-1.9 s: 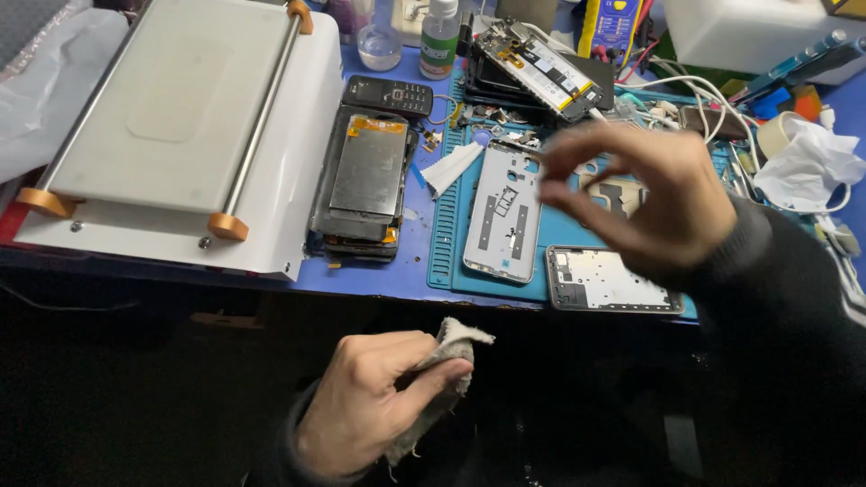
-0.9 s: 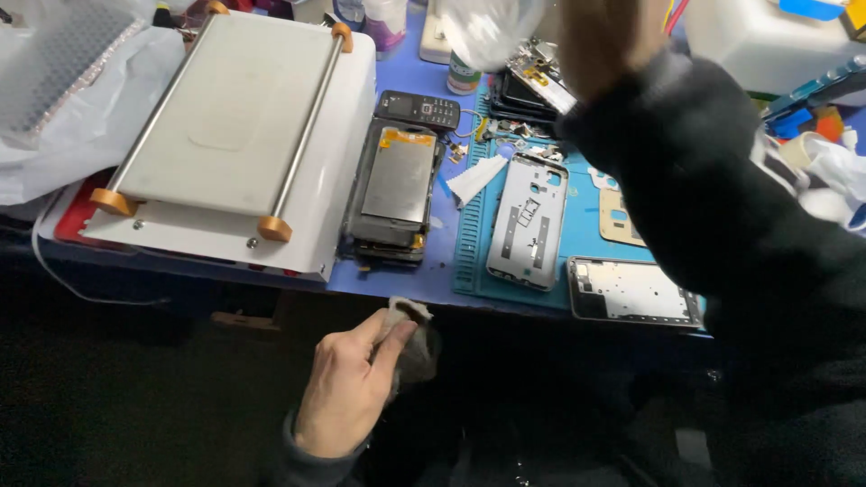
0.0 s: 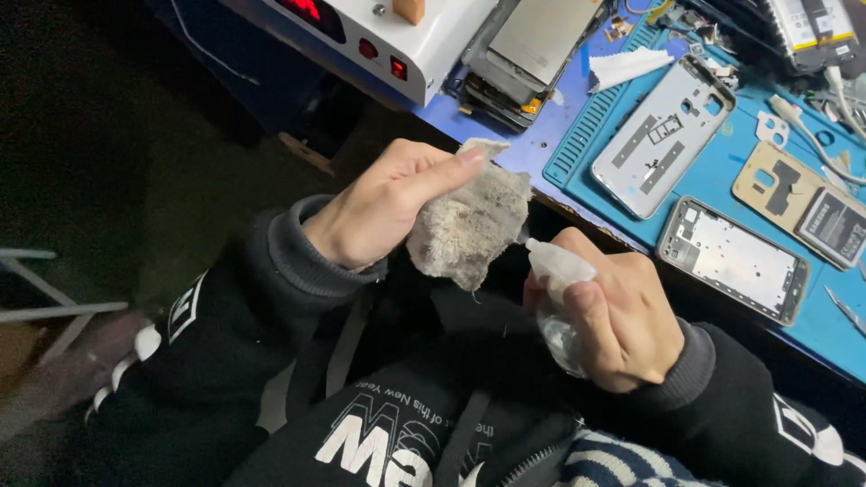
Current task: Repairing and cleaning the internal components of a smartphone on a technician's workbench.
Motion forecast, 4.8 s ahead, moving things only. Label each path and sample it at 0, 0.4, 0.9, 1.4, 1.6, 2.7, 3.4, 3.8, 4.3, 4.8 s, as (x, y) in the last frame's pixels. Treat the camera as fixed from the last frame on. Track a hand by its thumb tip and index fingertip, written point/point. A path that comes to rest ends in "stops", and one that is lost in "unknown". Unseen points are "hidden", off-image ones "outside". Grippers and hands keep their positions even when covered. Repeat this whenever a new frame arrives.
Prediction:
dirty gray cleaning rag: (467, 223) (464, 222) (481, 208) (521, 240) (519, 239) (754, 397) (784, 413) outside (832, 355) (794, 365)
clear spray bottle: (564, 308) (562, 305) (728, 238) outside outside hidden hidden hidden outside hidden
screenless phone frame with silver plate: (732, 261) (732, 261) (732, 261) (732, 261) (732, 261) (732, 261) (732, 261) (816, 264) outside (802, 338)
left hand: (473, 161)/(473, 225) (463, 163)/(480, 222) (461, 159)/(501, 203) (502, 225)/(516, 241) (510, 235)/(521, 247) (729, 359)/(702, 374) (742, 443)/(720, 431) (696, 255)/(778, 230) (796, 345)/(849, 346) (770, 436)/(785, 433)
right hand: (581, 278)/(534, 279) (581, 278)/(534, 275) (743, 165)/(642, 166) outside outside (811, 419)/(774, 417) (814, 421)/(789, 408) (864, 384)/outside (839, 403)/(825, 350) (819, 410)/(799, 376)

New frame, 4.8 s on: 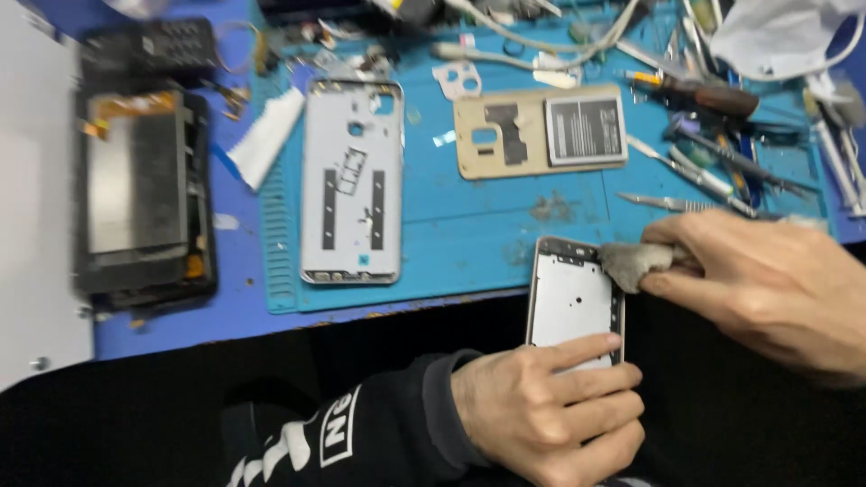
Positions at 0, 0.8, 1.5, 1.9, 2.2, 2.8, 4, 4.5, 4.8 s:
dirty gray cleaning rag: (639, 264) (647, 268) (683, 262) (640, 250) (565, 244) (588, 243) (546, 220) (583, 225) (526, 256)
screenless phone frame with silver plate: (576, 322) (582, 336) (596, 345) (600, 346) (600, 342) (604, 343) (576, 301) stops
left hand: (618, 440)/(629, 426) (618, 414)/(626, 405) (631, 431)/(632, 418) (626, 433)/(628, 420) (626, 434)/(626, 417) (632, 439)/(632, 422) (580, 375)/(614, 362) (603, 396)/(640, 390) (601, 398)/(643, 394)
right hand: (683, 299)/(648, 274) (705, 288)/(655, 268) (666, 276)/(665, 251) (645, 268)/(629, 238) (592, 256)/(578, 235) (617, 266)/(594, 231) (575, 249)/(571, 222) (608, 253)/(585, 212) (579, 265)/(530, 250)

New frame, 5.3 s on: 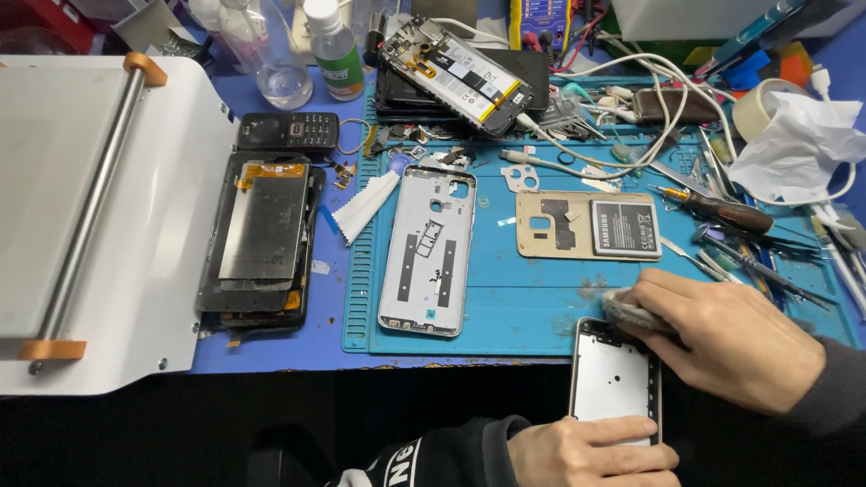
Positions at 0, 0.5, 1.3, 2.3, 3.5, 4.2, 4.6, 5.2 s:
dirty gray cleaning rag: (633, 311) (614, 311) (568, 290) (578, 291) (607, 297) (602, 300) (626, 300) (740, 325)
screenless phone frame with silver plate: (616, 395) (616, 399) (616, 401) (617, 406) (622, 411) (620, 410) stops
left hand: (642, 480)/(673, 475) (641, 479)/(670, 476) outside outside/(661, 486) outside outside stops
right hand: (643, 341)/(638, 314) (646, 345)/(614, 315) (611, 341)/(590, 315) (612, 345)/(598, 321) (646, 351)/(643, 333) (630, 353)/(632, 342) (658, 355)/(664, 345) (752, 375)/(776, 362)

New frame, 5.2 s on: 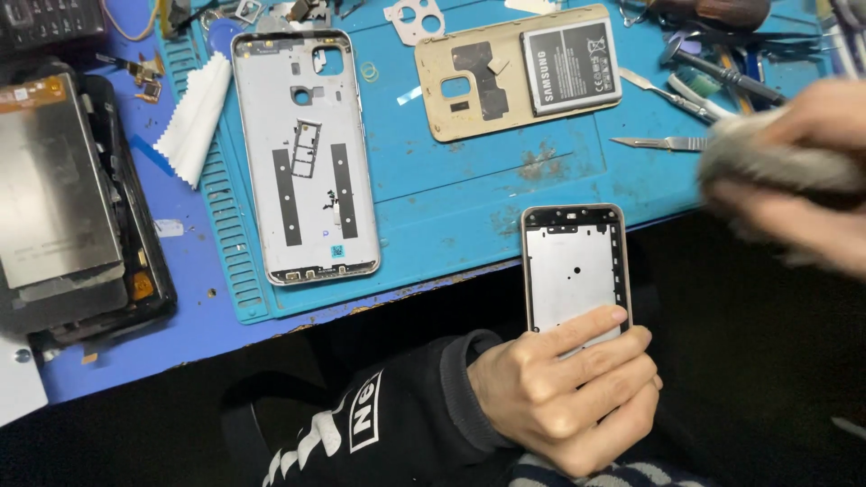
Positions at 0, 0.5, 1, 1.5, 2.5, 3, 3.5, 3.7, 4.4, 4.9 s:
dirty gray cleaning rag: (771, 165) outside hidden hidden hidden hidden hidden hidden hidden hidden
screenless phone frame with silver plate: (576, 292) (545, 302) (543, 285) (549, 292) (568, 316) (572, 316) (574, 316) (574, 314) (573, 312) (569, 308)
black tweezers: hidden hidden (796, 20) (858, 162) (673, 240) (666, 237) (635, 223) (634, 216) (655, 235) (657, 262)
left hand: (646, 383)/(640, 373) (665, 407)/(638, 401) (642, 388)/(620, 384) (656, 395)/(634, 389) (629, 426)/(618, 397) (643, 431)/(619, 397) (642, 431)/(621, 396) (645, 432)/(621, 398) (633, 431)/(625, 399) (638, 422)/(615, 399)
right hand: (731, 195)/(763, 175) outside (810, 39)/outside outside (623, 238)/(653, 229) (611, 239)/(635, 242) (578, 232)/(591, 213) (569, 233)/(591, 204) (612, 226)/(624, 235) (604, 239)/(621, 228)

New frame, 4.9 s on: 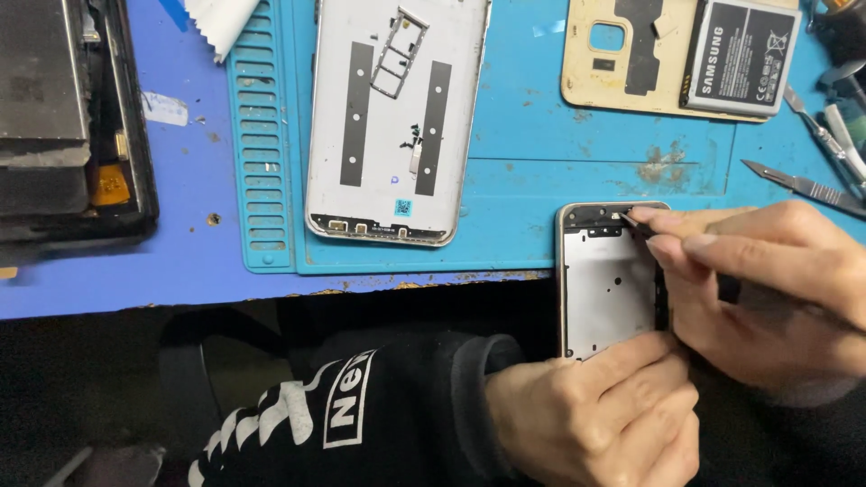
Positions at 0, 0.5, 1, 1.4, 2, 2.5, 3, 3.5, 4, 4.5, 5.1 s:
black tweezers: (737, 268) (745, 245) (740, 248) (742, 232) (744, 219) (747, 222) (745, 223) (746, 253) (746, 247) (751, 244) (753, 239)
left hand: (672, 431)/(653, 403) (658, 437)/(642, 403) (650, 437)/(638, 402) (658, 433)/(639, 402) (649, 430)/(643, 405) (654, 435)/(625, 406) (646, 426)/(631, 405) (658, 438)/(635, 404) (659, 443)/(644, 400) (658, 442)/(637, 410) (665, 438)/(641, 411)
right hand: (677, 230)/(706, 223) (676, 222)/(697, 221) (670, 227)/(698, 220) (678, 211)/(705, 217) (670, 199)/(698, 208) (670, 204)/(698, 215) (671, 212)/(712, 207) (664, 236)/(701, 228) (671, 217)/(689, 214) (678, 217)/(698, 228) (671, 212)/(722, 216)

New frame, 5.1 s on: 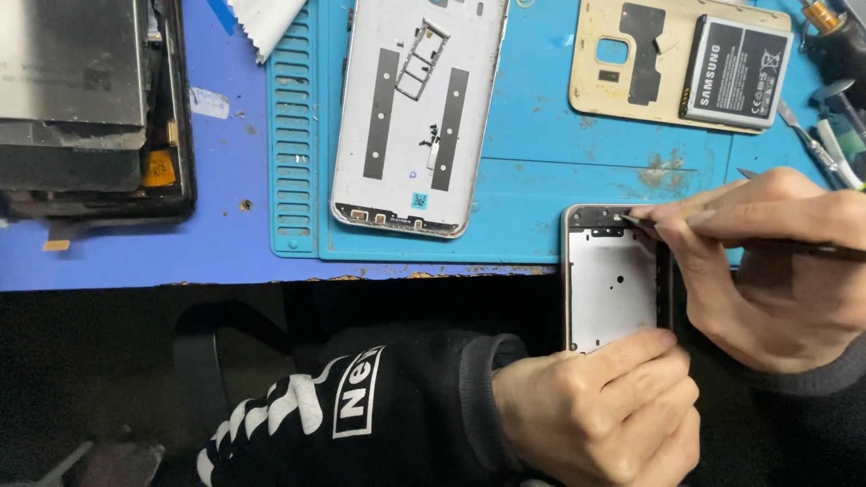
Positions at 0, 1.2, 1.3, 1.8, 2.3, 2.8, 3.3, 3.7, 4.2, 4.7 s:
black tweezers: (751, 241) (754, 213) (759, 221) (757, 222) (756, 224) (755, 224) (752, 225) (749, 225) (753, 231) (750, 252)
left hand: (666, 432)/(643, 406) (653, 433)/(642, 404) (661, 438)/(642, 405) (658, 440)/(640, 404) (662, 436)/(638, 405) (661, 438)/(642, 405) (655, 437)/(638, 403) (658, 436)/(637, 403) (663, 436)/(642, 407) (690, 439)/(659, 412)
right hand: (674, 215)/(722, 219) (683, 208)/(724, 196) (689, 214)/(704, 221) (690, 212)/(704, 217) (682, 208)/(712, 204) (681, 206)/(708, 213) (681, 215)/(697, 228) (679, 210)/(707, 209) (676, 215)/(702, 211) (663, 231)/(698, 212)

